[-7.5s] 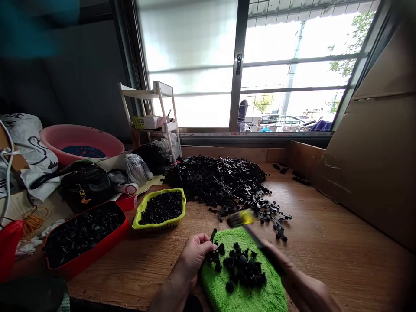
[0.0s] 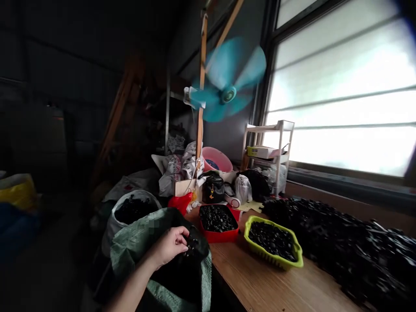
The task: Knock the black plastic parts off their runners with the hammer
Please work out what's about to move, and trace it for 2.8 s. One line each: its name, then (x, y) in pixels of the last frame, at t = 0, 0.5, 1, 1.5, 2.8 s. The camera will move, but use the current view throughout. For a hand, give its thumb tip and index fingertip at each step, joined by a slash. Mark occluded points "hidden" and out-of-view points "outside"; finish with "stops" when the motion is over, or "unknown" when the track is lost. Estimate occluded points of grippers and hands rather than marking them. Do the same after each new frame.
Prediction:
left hand: (189, 248)/(191, 240) (168, 237)/(169, 228) outside outside outside

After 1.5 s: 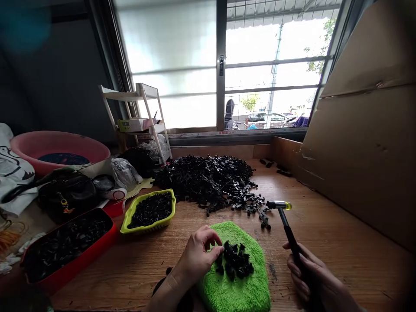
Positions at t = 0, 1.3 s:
left hand: (221, 247)/(220, 248) (221, 275)/(228, 277)

